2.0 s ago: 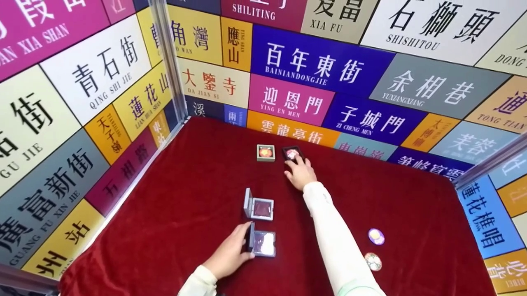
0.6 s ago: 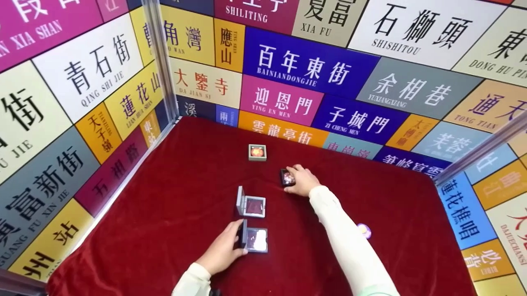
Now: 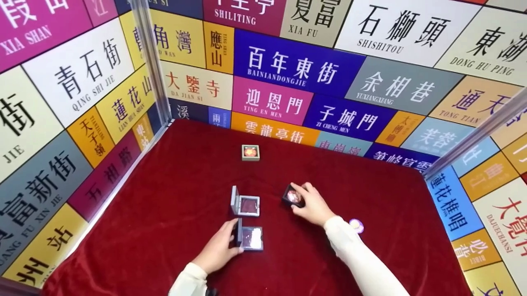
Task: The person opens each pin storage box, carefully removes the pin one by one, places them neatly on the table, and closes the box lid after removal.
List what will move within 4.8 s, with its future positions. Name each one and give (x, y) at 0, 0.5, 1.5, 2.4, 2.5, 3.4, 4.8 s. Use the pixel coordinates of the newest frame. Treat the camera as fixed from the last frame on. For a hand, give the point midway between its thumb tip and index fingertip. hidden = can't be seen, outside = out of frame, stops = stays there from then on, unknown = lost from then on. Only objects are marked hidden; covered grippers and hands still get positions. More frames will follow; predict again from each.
black pin box: (293, 197) (312, 231) (278, 260) (282, 268) (283, 267) (281, 262) (283, 263)
red and white round pin: (293, 196) (312, 230) (278, 260) (281, 269) (282, 268) (281, 263) (281, 264)
left hand: (246, 229) (247, 229) (285, 257) (305, 265) stops
right hand: (298, 191) (315, 225) (289, 255) (289, 246) (289, 245) (288, 253) (291, 254)

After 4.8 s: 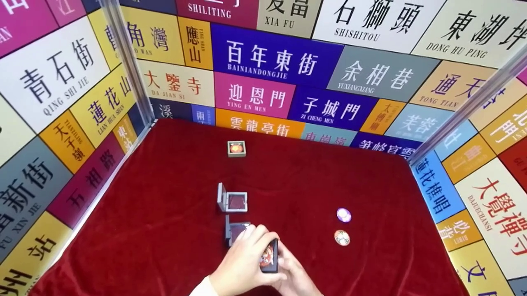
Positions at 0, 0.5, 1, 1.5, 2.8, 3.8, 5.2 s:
black pin box: (268, 256) (269, 257) (269, 257) (269, 254) (258, 237) (266, 244) (244, 183)
red and white round pin: (267, 257) (267, 258) (267, 258) (267, 255) (270, 238) (294, 225) (359, 221)
left hand: (289, 255) (290, 257) (289, 256) (289, 248) (268, 228) (272, 235) (246, 174)
right hand: (276, 247) (277, 246) (274, 245) (277, 240) (272, 230) (293, 217) (360, 218)

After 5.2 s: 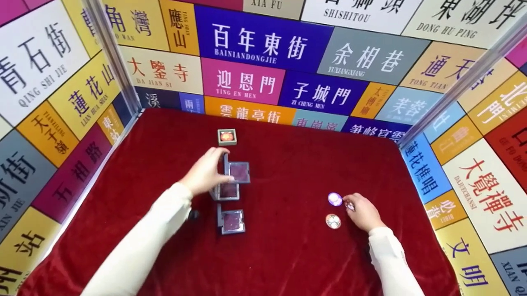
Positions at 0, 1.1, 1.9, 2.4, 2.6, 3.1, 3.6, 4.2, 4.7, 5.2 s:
pale green pin box: (227, 136) (227, 136) (228, 133) (227, 132) (224, 129) (210, 144) (212, 178) (239, 205) (260, 230) (259, 241)
orange round pin: (227, 136) (227, 136) (227, 132) (227, 132) (223, 129) (210, 144) (212, 178) (239, 205) (260, 229) (258, 242)
left hand: (237, 162) (232, 155) (230, 131) (229, 133) (225, 131) (212, 146) (215, 180) (242, 206) (270, 230) (278, 240)
right hand: (351, 201) (357, 211) (357, 212) (359, 213) (358, 212) (358, 210) (358, 207) (314, 193) (268, 217) (267, 226)

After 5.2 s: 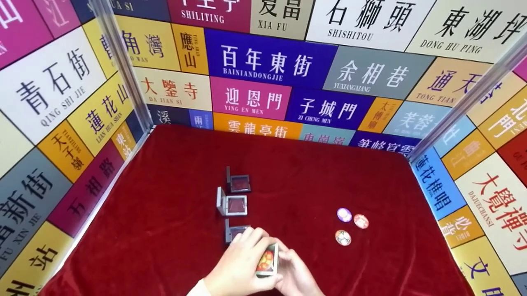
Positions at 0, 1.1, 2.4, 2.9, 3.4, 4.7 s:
pale green pin box: (266, 260) (269, 262) (264, 251) stops
orange round pin: (265, 261) (267, 262) (266, 252) (268, 250) (262, 248) (351, 226)
left hand: (285, 258) (290, 261) (275, 236) (260, 229) (256, 230) (258, 235)
right hand: (274, 243) (277, 246) (277, 243) (280, 238) (269, 243) (351, 221)

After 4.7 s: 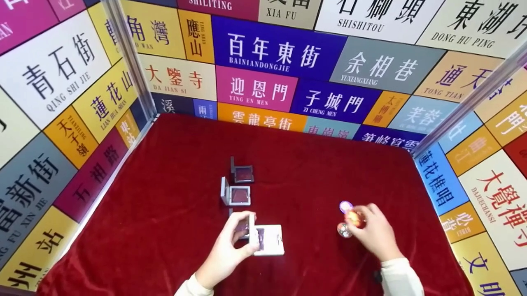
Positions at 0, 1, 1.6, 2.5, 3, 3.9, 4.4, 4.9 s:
pale green pin box: (265, 238) (275, 198) stops
orange round pin: (354, 219) (360, 231) stops
left hand: (262, 224) (273, 188) (272, 185) (251, 203) (248, 221) (261, 226) stops
right hand: (353, 214) (364, 227) (364, 227) (363, 226) (363, 227) (363, 227) (363, 227) (355, 215)

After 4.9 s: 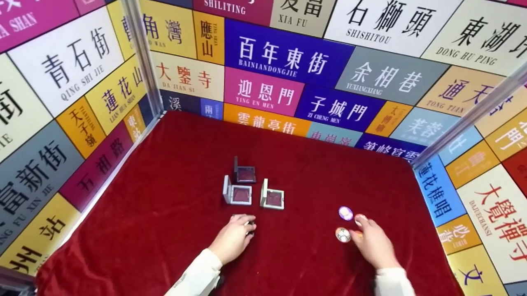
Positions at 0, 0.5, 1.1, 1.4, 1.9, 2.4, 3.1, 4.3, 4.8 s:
light gray pin box: (238, 193) (238, 193) (238, 193) (238, 193) (238, 193) (238, 193) (238, 193) (250, 192) (251, 191)
left hand: (260, 226) (260, 227) (260, 227) (260, 227) (260, 228) (260, 228) (246, 195) (252, 191) (256, 196)
right hand: (354, 221) (273, 198) (274, 202) (280, 202) (285, 206) (284, 209) stops

